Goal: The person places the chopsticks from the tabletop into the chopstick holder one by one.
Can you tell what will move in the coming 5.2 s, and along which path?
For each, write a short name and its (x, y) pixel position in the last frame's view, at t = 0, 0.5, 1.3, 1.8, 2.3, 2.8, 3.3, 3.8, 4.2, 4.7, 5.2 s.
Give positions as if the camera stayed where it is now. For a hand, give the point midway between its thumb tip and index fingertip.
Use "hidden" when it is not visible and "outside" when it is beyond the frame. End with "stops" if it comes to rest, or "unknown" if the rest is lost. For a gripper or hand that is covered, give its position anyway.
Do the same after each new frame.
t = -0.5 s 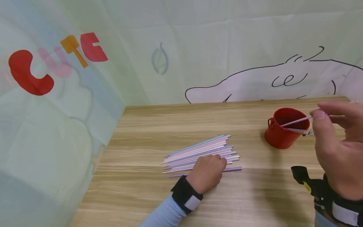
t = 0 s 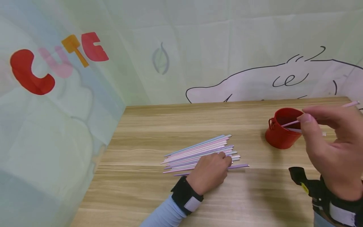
purple chopstick: (212, 171) (224, 167) (235, 157) (234, 155) (258, 134) (296, 114) (310, 112) (304, 116) hidden hidden hidden
left hand: (219, 164) (228, 161) (231, 154) (231, 152) (231, 152) (229, 156) (228, 158) (215, 163) (211, 164) stops
right hand: (295, 110) (276, 119) (247, 136) (241, 146) (260, 125) (305, 102) (317, 99) (306, 100) (310, 101) (302, 105) (295, 108)

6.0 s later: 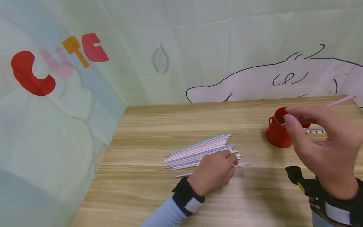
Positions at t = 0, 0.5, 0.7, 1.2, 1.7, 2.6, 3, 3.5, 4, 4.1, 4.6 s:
pink chopstick: (213, 170) (225, 167) (227, 167) (232, 162) (234, 159) (235, 155) (242, 149) (259, 132) (277, 123) (280, 122) (300, 115)
left hand: (226, 163) (234, 161) (235, 161) (236, 156) (235, 154) (234, 150) (232, 150) (233, 151) stops
right hand: (279, 112) (264, 121) (261, 123) (252, 130) (242, 137) (239, 147) (248, 142) (262, 125) (273, 112) (278, 110) (300, 102)

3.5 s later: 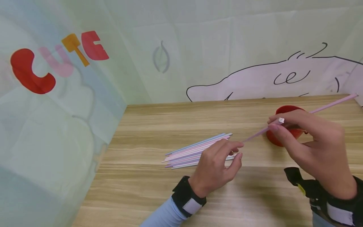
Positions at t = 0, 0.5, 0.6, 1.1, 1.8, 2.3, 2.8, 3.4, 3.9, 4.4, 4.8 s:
pink chopstick: (261, 132) (279, 122) (282, 121) (303, 115) (304, 116) hidden hidden hidden hidden hidden hidden
pale green chopstick: hidden hidden hidden hidden hidden (206, 163) (206, 163) (206, 164) (209, 169) (217, 167) (225, 163)
left hand: (233, 150) (233, 151) (233, 151) (232, 152) (227, 153) (221, 155) (212, 161) (210, 160) (214, 163) (222, 161) (228, 157)
right hand: (263, 125) (275, 112) (280, 109) (302, 102) (306, 98) (303, 102) (298, 103) (289, 107) (279, 112) (270, 117) (265, 122)

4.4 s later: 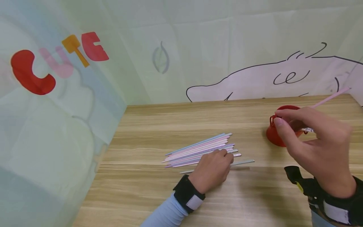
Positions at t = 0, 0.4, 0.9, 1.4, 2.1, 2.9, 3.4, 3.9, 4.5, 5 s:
pale green chopstick: (217, 167) (224, 163) (232, 157) (237, 152) (239, 149) (244, 145) (260, 131) (289, 117) (306, 113) (303, 112)
left hand: (222, 161) (228, 157) (230, 153) (230, 150) (229, 150) (230, 150) (228, 150) (226, 152) (221, 155) (215, 159)
right hand: (269, 117) (264, 122) (253, 127) (245, 134) (241, 144) (246, 137) (262, 124) (289, 107) (308, 101) (302, 99)

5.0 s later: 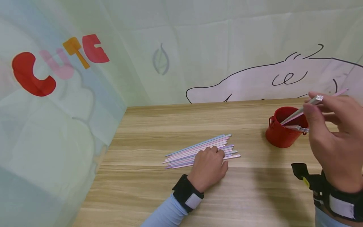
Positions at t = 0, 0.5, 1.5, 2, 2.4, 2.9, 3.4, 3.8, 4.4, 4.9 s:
cream chopstick: (206, 162) (206, 163) (207, 167) (216, 167) (221, 165) (224, 163) (233, 153) (234, 145) (239, 142) (253, 130)
left hand: (215, 160) (212, 161) (212, 162) (220, 162) (224, 161) (227, 158) (228, 151) (226, 146) (225, 144) (221, 144)
right hand: (300, 99) (299, 101) (276, 111) (267, 116) (262, 119) (254, 125) (246, 130) (238, 137) (236, 137) (252, 123)

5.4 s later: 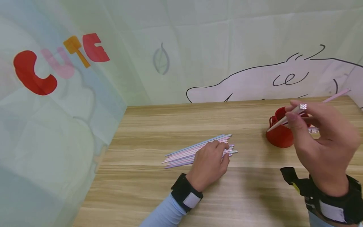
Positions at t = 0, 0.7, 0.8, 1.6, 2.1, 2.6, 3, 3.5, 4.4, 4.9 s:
cream chopstick: (286, 119) (300, 113) (298, 112) (287, 120) stops
purple chopstick: (199, 161) (199, 161) (199, 161) (199, 161) (201, 168) (204, 168) (207, 167) (212, 163) (222, 153) (226, 152)
left hand: (219, 150) (214, 156) (214, 158) (212, 159) (213, 160) (216, 161) (220, 160) (224, 155) (227, 146) (228, 147)
right hand: (281, 108) (297, 101) (294, 100) (290, 102) (278, 108) (268, 114) (263, 117) (252, 126) (235, 141) (236, 144)

